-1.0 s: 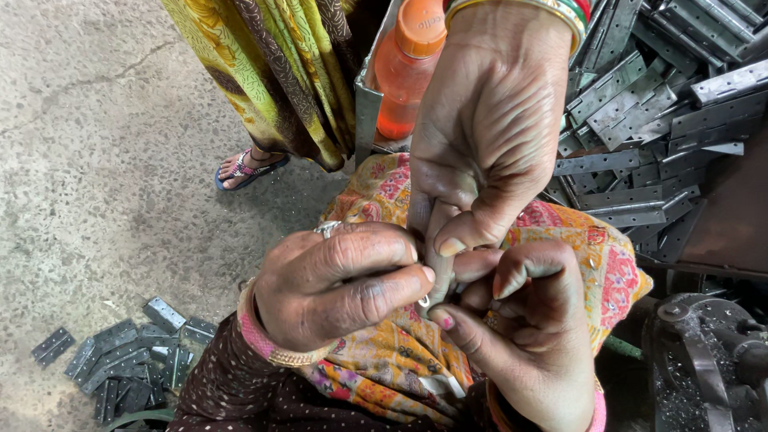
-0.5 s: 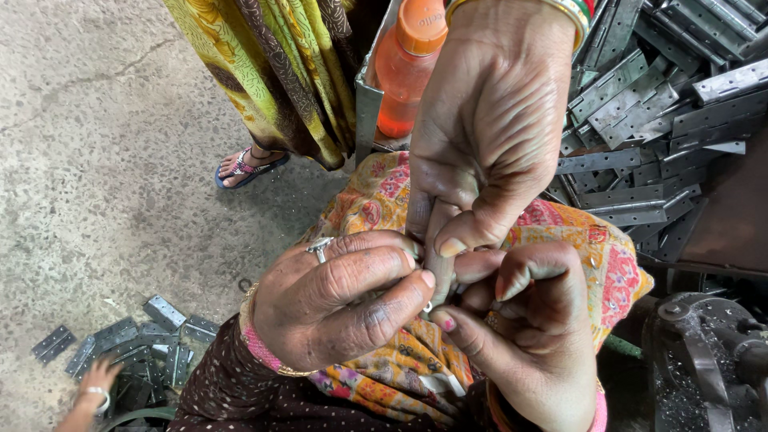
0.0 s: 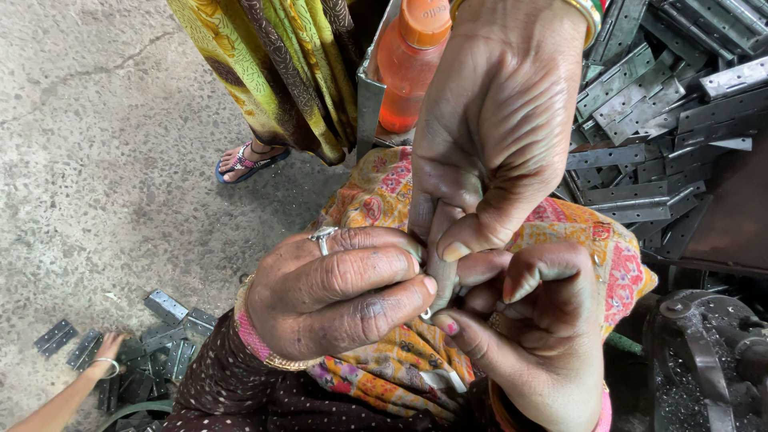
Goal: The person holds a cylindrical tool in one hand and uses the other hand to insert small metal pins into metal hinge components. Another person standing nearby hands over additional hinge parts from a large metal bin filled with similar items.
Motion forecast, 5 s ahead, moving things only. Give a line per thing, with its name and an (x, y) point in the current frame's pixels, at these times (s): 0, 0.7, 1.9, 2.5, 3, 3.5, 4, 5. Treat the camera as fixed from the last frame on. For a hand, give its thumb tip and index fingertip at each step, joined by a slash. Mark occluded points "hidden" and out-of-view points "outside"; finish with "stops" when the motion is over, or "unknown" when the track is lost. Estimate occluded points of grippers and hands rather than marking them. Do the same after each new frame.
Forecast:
small metal safety pin: (425, 312) (427, 303) (427, 313) (432, 316) (435, 317) (437, 316) (441, 310) (437, 317)
left hand: (414, 320)/(421, 292) (417, 318)/(431, 286) (420, 311)/(427, 295) (419, 320)/(429, 299) (416, 330)/(435, 298) (422, 328)/(441, 299) (412, 322)/(435, 295) (420, 325)/(432, 299)

